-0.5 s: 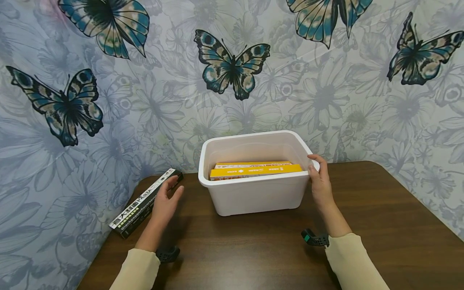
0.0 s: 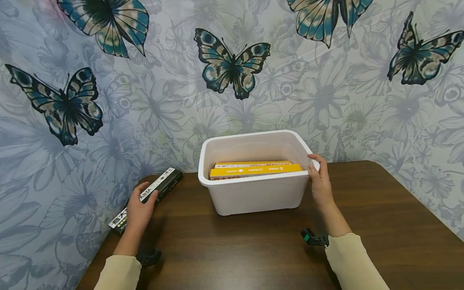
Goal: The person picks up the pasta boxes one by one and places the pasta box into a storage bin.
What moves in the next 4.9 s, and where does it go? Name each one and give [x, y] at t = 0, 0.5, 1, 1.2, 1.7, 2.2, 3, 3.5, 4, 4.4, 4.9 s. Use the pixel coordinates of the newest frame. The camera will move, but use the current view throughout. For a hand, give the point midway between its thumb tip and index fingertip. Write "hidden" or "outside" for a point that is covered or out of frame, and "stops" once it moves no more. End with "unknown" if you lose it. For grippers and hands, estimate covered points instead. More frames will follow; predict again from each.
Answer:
black and white pasta box: [144, 202] [144, 202] [145, 202] [145, 202] [145, 202] [146, 199] [156, 185] [165, 171] [171, 163] [186, 159] [207, 156]
left hand: [148, 187] [128, 200] [131, 206] [132, 208] [134, 209] [133, 209] [140, 196] [148, 185] [153, 179] [167, 175] [186, 170]

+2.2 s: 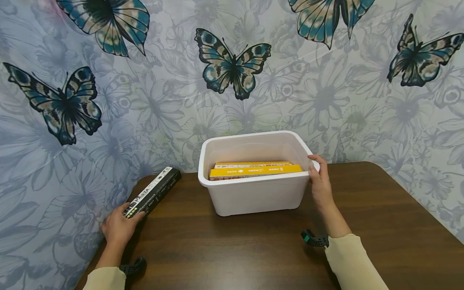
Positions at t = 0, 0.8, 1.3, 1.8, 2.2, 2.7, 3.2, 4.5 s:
black and white pasta box: [145, 200] [155, 185] [164, 172] [171, 163] [186, 160] [207, 156] [231, 160] hidden
left hand: [132, 210] [139, 196] [147, 186] [153, 179] [167, 176] [186, 170] [204, 167] unknown

